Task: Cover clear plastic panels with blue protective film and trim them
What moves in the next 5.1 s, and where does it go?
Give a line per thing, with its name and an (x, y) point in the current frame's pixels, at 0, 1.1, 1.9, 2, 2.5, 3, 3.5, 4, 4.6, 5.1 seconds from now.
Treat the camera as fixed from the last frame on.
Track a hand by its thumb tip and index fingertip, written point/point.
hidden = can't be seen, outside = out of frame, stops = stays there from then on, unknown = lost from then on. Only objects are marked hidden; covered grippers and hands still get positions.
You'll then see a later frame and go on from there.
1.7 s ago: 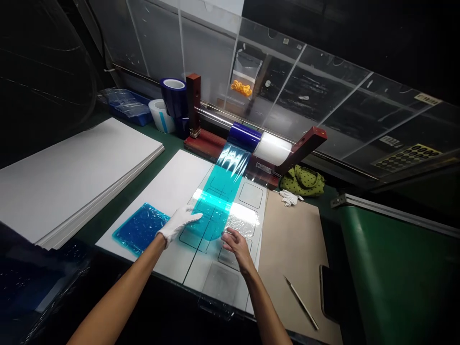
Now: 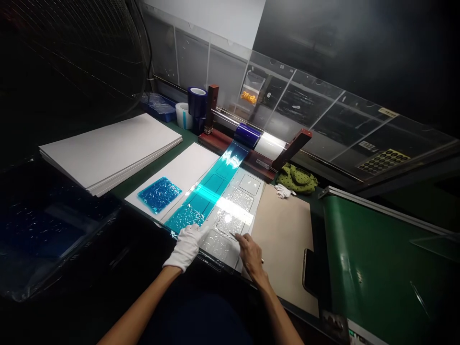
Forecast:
slim utility knife: (249, 249) (261, 255) (259, 255) (256, 253) (250, 244) (249, 229) (240, 196) (249, 201) (255, 233) (251, 233)
clear film-covered panel: (221, 247) (221, 247) (208, 206) (208, 187) hidden hidden hidden hidden hidden hidden
left hand: (202, 234)/(205, 229) (197, 264)/(211, 237) (214, 211)/(210, 209) (210, 198)/(206, 196) unknown
right hand: (243, 241)/(235, 235) (248, 247)/(242, 247) (259, 259)/(252, 249) (257, 257)/(251, 248) (252, 254)/(247, 246) (251, 240)/(246, 233) (235, 204)/(228, 202) (245, 209)/(237, 208) (259, 242)/(255, 240) (243, 241)/(241, 243)

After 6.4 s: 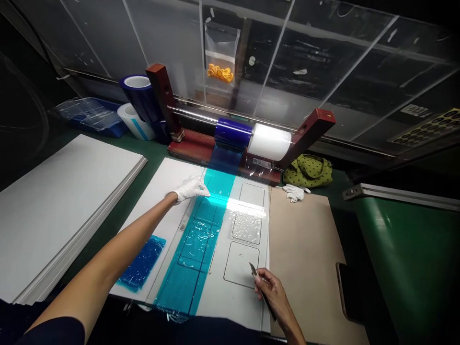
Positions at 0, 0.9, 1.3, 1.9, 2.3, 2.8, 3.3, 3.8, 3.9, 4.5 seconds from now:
slim utility knife: (259, 282) (200, 264) (189, 263) (204, 269) (229, 289) (212, 323) (215, 322) (222, 310) (223, 307) (228, 266)
blue film-covered panel: hidden (192, 276) (192, 276) (192, 276) (188, 277) (184, 281) (161, 291) (131, 259) (134, 256) (133, 262)
left hand: (211, 194)/(205, 192) (175, 283)/(173, 264) (143, 302)/(134, 290) (154, 314)/(161, 312) (150, 316)/(159, 309) (159, 329)/(173, 321) (139, 328)/(142, 320) (107, 279)/(115, 276) (112, 276)/(119, 273) (115, 289)/(108, 282)
right hand: (255, 276)/(254, 278) (197, 266)/(186, 258) (181, 263)/(177, 260) (200, 270)/(194, 268) (226, 290)/(219, 286) (205, 324)/(208, 319) (216, 328)/(222, 318) (222, 317)/(228, 309) (224, 314)/(229, 305) (229, 270)/(226, 264)

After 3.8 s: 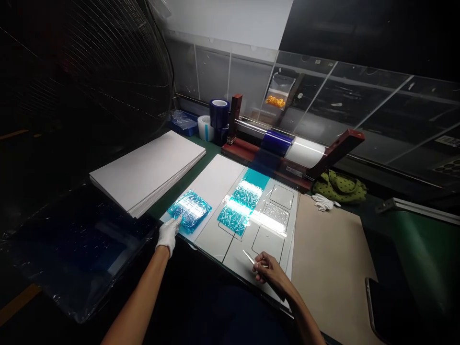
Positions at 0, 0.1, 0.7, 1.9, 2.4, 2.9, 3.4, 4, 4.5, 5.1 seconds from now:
slim utility knife: (252, 261) (253, 260) (259, 237) (264, 217) (256, 231) (249, 234) (260, 241) (261, 242) (279, 244) (281, 245)
blue film-covered panel: (234, 218) (234, 218) (234, 218) (234, 218) (236, 215) (232, 216) (196, 213) (190, 213) (184, 211) (184, 211)
left hand: (177, 215)/(179, 217) (178, 216)/(180, 218) (185, 219)/(179, 216) (231, 205)/(228, 201) (234, 217)/(229, 212) (224, 219)/(226, 221) (194, 219)/(191, 216) (187, 216)/(184, 216) (198, 218)/(184, 211) (274, 235)/(280, 213)
right hand: (253, 263)/(257, 264) (255, 261)/(257, 262) (261, 236)/(257, 233) (256, 205)/(251, 208) (264, 231)/(258, 227) (252, 234)/(249, 233) (265, 242)/(262, 240) (266, 243)/(263, 242) (283, 242)/(280, 242) (292, 244)/(288, 242)

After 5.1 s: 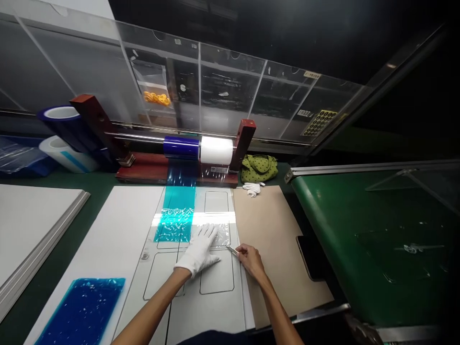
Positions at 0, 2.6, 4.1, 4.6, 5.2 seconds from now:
slim utility knife: (234, 252) (296, 320) stops

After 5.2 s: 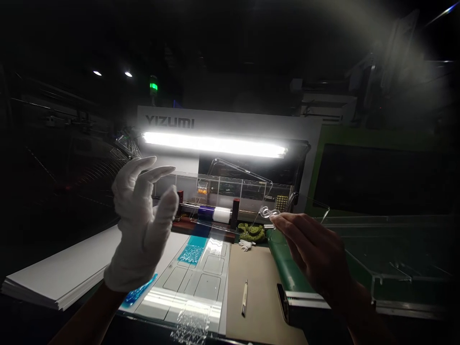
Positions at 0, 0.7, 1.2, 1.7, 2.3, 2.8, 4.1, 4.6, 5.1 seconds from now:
slim utility knife: (244, 298) (244, 298) (244, 298) (244, 298) (244, 298) (244, 298) (244, 298) (244, 298) (250, 284)
clear plastic panel: (236, 196) (216, 271) (214, 292) (217, 319) outside outside outside (175, 332) (156, 315)
clear plastic panel: (309, 230) (280, 291) (272, 299) (272, 331) outside outside hidden hidden hidden
S-shaped clear plastic sprue: (268, 213) (247, 265) (241, 293) (240, 308) (243, 340) outside hidden hidden hidden
left hand: (178, 196)/(176, 172) (223, 292)/(236, 228) (212, 320)/(220, 248) outside/(223, 275) outside/(229, 294) outside/(225, 320) outside/(195, 325) unknown
right hand: (282, 228)/(269, 222) (259, 275)/(250, 275) outside/(267, 257) outside/(263, 283) outside/(270, 304) outside/(258, 313) outside (248, 288)/(252, 289) (247, 278)/(245, 283)

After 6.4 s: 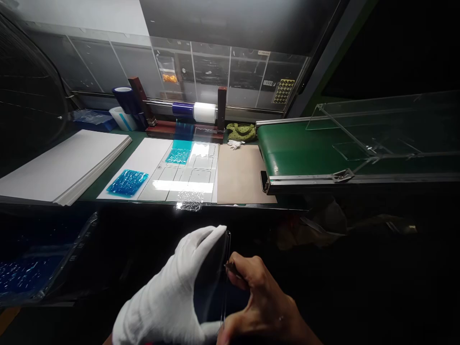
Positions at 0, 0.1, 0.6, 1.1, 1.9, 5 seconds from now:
slim utility knife: (234, 269) (236, 271) (241, 263) (245, 193) (248, 189) (248, 189)
clear plastic panel: (213, 280) (218, 279) (227, 261) (182, 229) (180, 189) (162, 173)
left hand: (229, 331)/(225, 231) (232, 333)/(229, 231) (236, 304)/(228, 218) (162, 224)/(196, 215) (166, 183)/(200, 186) unknown
right hand: outside/(220, 278) outside/(222, 280) (224, 335)/(234, 274) (246, 192)/(240, 187) (182, 211)/(184, 174) (160, 158)/(163, 166)

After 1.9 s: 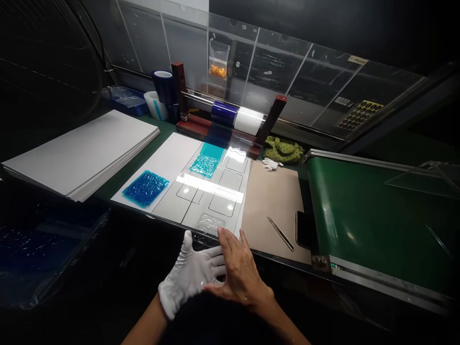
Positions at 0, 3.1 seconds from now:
clear plastic panel: (212, 268) (186, 199)
right hand: (205, 284)/(218, 228) (187, 175)/(188, 183)

